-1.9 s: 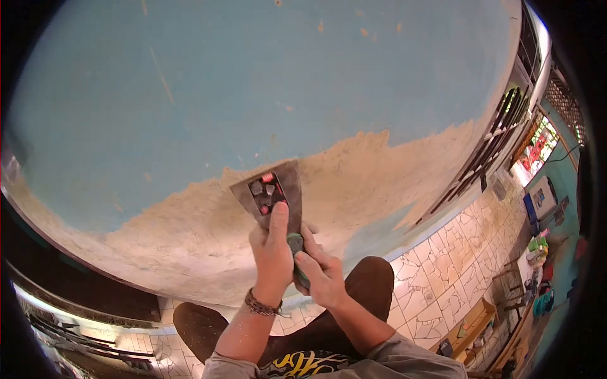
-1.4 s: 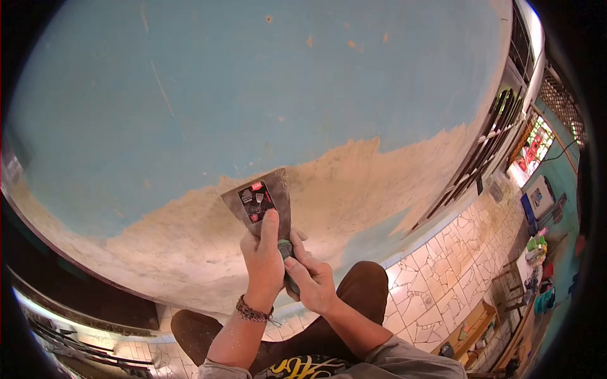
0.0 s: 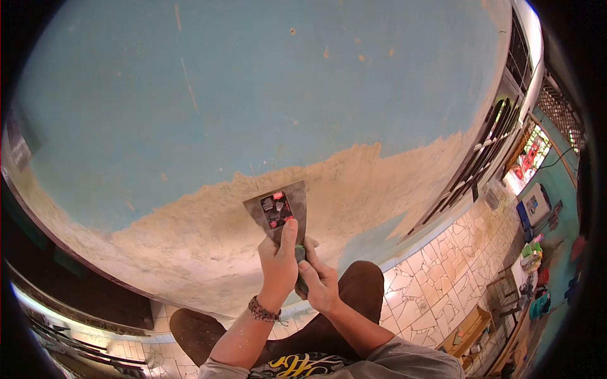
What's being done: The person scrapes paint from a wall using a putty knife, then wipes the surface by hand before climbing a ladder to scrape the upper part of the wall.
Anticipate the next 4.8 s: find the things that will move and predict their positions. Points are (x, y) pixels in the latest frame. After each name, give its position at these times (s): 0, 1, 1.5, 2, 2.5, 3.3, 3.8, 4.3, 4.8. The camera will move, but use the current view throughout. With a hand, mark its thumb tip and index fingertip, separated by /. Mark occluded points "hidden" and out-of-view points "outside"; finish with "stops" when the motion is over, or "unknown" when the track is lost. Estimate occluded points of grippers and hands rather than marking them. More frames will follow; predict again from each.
putty knife with green and gray handle: (290, 233) (305, 223) (310, 201) (287, 231) (267, 265) (280, 303) (270, 284) (212, 309) (219, 298)
left hand: (290, 220)/(301, 235) (308, 203)/(313, 211) (315, 187)/(323, 200) (283, 207)/(292, 217) (265, 259)/(273, 263) unknown
right hand: (300, 261)/(300, 236) (315, 247)/(312, 225) (321, 236)/(316, 214) (296, 256)/(295, 234) (281, 290)/(278, 271) (287, 315)/(286, 304) (277, 301)/(277, 284) (221, 325)/(209, 306) unknown

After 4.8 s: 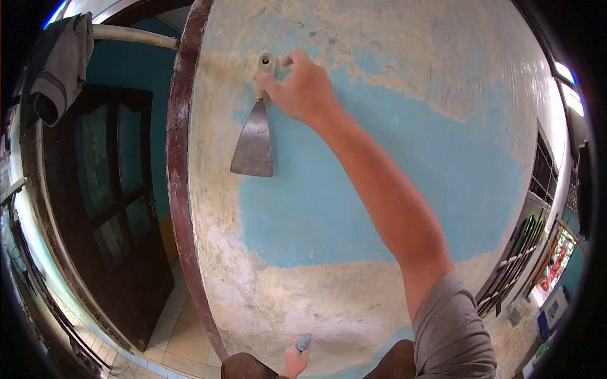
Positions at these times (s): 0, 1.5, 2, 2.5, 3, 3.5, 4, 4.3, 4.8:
putty knife with green and gray handle: (303, 347) (293, 339) (245, 294) (245, 296) (242, 300) (242, 302) (239, 294) (211, 246) (210, 224)
putty knife with wooden handle: (258, 116) (370, 200) (389, 261) (399, 274) (401, 275) (405, 269) (406, 273) (412, 274) (417, 276)
left hand: (309, 343)/(304, 342) (299, 334)/(298, 338) (252, 284)/(247, 292) (253, 286)/(246, 298) (249, 289)/(242, 300) (249, 290)/(243, 300) (245, 283)/(239, 291) (219, 232)/(206, 230) (223, 212)/(192, 192)
right hand: (259, 83)/(289, 67) (336, 193)/(351, 199) (375, 264)/(386, 265) (388, 279)/(394, 275) (389, 279)/(397, 278) (393, 272)/(401, 272) (394, 275)/(400, 272) (401, 276)/(407, 274) (408, 276)/(414, 275)

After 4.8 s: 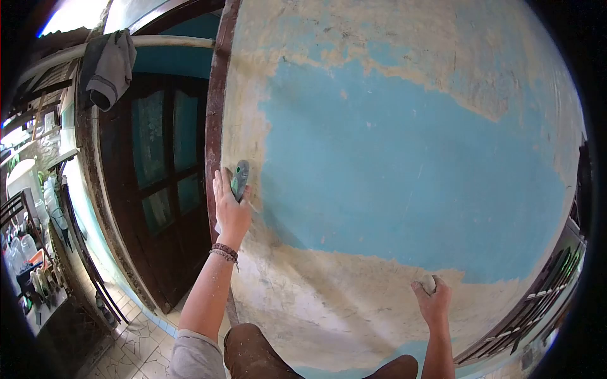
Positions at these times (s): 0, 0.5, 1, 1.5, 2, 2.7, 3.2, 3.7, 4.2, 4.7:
putty knife with green and gray handle: (234, 197) (233, 192) (235, 195) (231, 199) (233, 199) (230, 190) (249, 164) (264, 137) (270, 122) (273, 141)
putty knife with wooden handle: (429, 286) (437, 291) (430, 289) (429, 293) (428, 288) (401, 203) (305, 150) (308, 134) (316, 118) (321, 134)
left hand: (247, 188)/(223, 168) (243, 186)/(221, 167) (245, 188)/(225, 171) (240, 191)/(227, 171) (239, 197)/(227, 167) (231, 195)/(232, 161) (257, 162)/(270, 145) (269, 141)/(306, 112) (280, 124)/(312, 97) (287, 139)/(316, 111)
right hand: (416, 284)/(423, 284) (429, 289)/(436, 286) (423, 288)/(429, 286) (422, 290)/(427, 288) (421, 286)/(429, 286) (404, 246)/(416, 230) (298, 175)/(307, 166) (300, 155)/(304, 145) (308, 143)/(306, 138) (315, 157)/(306, 157)

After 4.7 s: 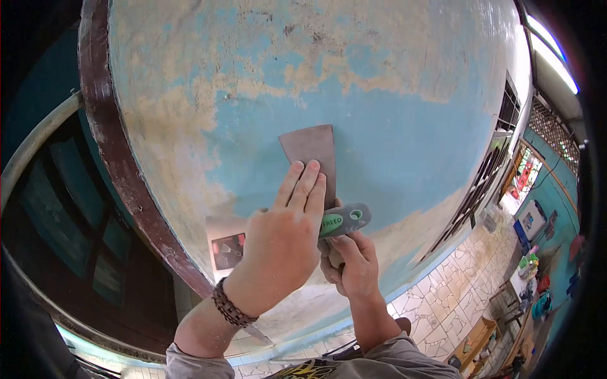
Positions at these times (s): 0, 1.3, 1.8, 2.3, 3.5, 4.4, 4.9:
putty knife with green and gray handle: (285, 235) (279, 216) (272, 231) (259, 208) (243, 227) (196, 240) (196, 239)
putty knife with wooden handle: (322, 193) (311, 167) (304, 181) (293, 160) (278, 175) (220, 186) (220, 186)
left hand: (298, 223)/(317, 175) (294, 205)/(305, 153) (286, 217)/(296, 167) (271, 202)/(285, 145) (252, 213)/(271, 152) (198, 236)/(211, 173) (197, 231)/(209, 169)
right hand: (335, 228)/(323, 229) (326, 212)/(315, 220) (319, 223)/(304, 220) (309, 208)/(292, 209) (290, 218)/(276, 224) (242, 235)/(227, 239) (241, 234)/(225, 236)

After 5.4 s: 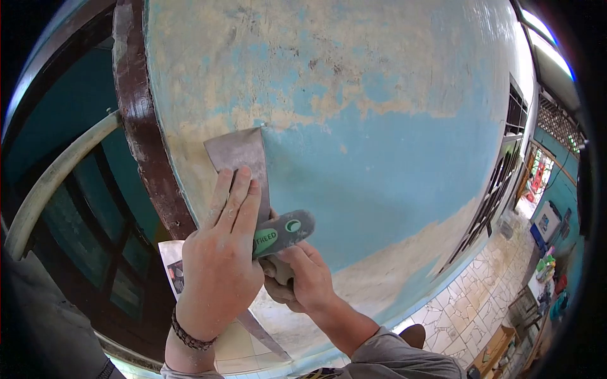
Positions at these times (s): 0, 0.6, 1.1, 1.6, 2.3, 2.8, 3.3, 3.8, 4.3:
putty knife with green and gray handle: (239, 248) (240, 231) (283, 271) (266, 257) (291, 293) (300, 303) (294, 298) (267, 266) (261, 271)
putty knife with wooden handle: (260, 203) (256, 190) (354, 185) (363, 165) (341, 243) (358, 253) (386, 153) (387, 150) (366, 177)
left hand: (237, 242)/(253, 181) (238, 233)/(255, 171) (280, 269)/(296, 219) (264, 255)/(278, 209) (295, 286)/(301, 259) (316, 302)/(309, 290) (300, 300)/(299, 279) (263, 266)/(266, 223) (260, 268)/(265, 225)
right hand: (278, 242)/(264, 246) (274, 235)/(263, 238) (371, 215)/(361, 187) (379, 187)/(371, 163) (351, 264)/(345, 245) (364, 292)/(366, 269) (391, 191)/(390, 162) (389, 197)/(386, 159) (373, 214)/(372, 185)

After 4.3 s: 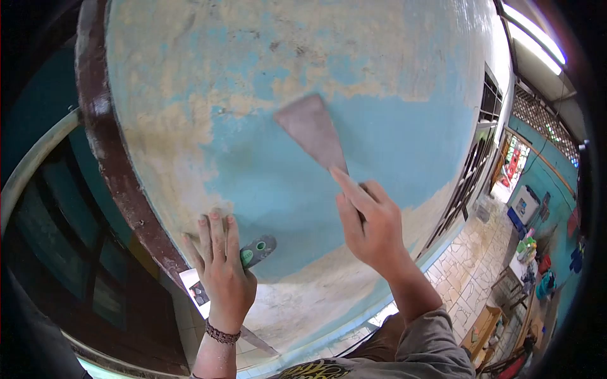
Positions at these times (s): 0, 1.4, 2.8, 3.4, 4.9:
putty knife with green and gray handle: (230, 267) (234, 269) (235, 270) (233, 268) (222, 247)
putty knife with wooden handle: (332, 161) (302, 61) (292, 83) (278, 75) (252, 85)
left hand: (229, 264)/(229, 219) (233, 268)/(237, 223) (236, 269)/(236, 225) (235, 269)/(236, 224) (221, 242)/(226, 189)
right hand: (341, 201)/(339, 169) outside outside outside outside

